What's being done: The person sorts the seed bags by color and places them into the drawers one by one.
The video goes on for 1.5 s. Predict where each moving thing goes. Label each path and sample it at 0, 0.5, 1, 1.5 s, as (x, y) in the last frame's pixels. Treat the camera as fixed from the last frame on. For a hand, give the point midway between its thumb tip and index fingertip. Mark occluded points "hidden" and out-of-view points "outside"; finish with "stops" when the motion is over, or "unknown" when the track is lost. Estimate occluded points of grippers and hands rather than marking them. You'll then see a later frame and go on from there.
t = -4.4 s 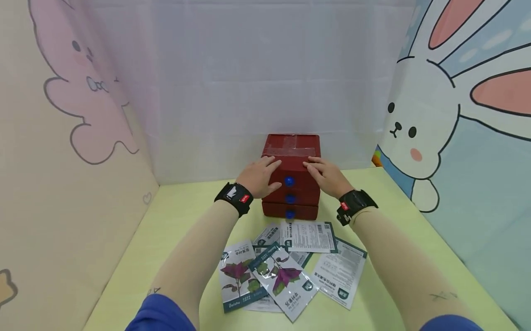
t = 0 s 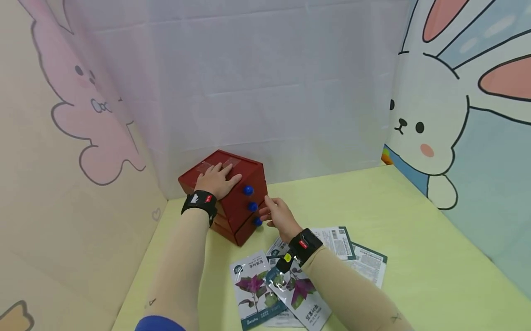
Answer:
right hand: (264, 199) (257, 195) (250, 192) (247, 191)

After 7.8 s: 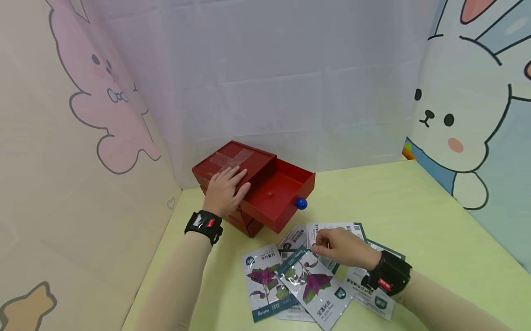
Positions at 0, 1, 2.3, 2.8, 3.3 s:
right hand: (314, 251) (319, 272) (322, 279) stops

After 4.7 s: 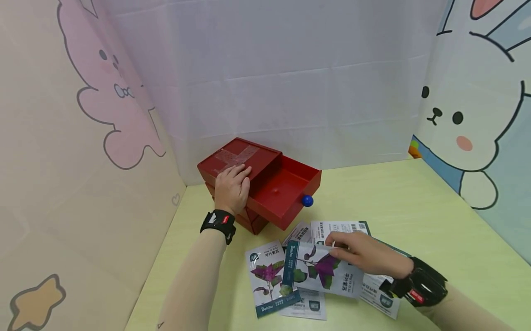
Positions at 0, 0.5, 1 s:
seed packet with purple leaf picture: (324, 268) (322, 252) (319, 228)
right hand: (328, 253) (333, 236) (338, 214)

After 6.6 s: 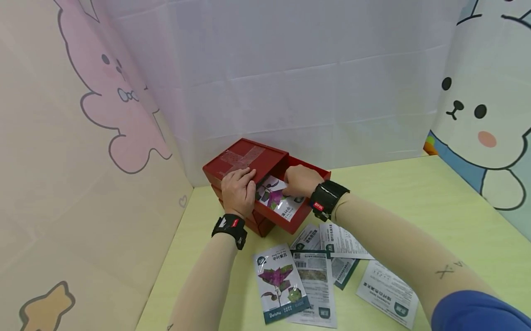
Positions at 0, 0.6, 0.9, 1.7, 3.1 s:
right hand: (285, 192) (284, 194) (284, 193) (281, 180) (337, 213)

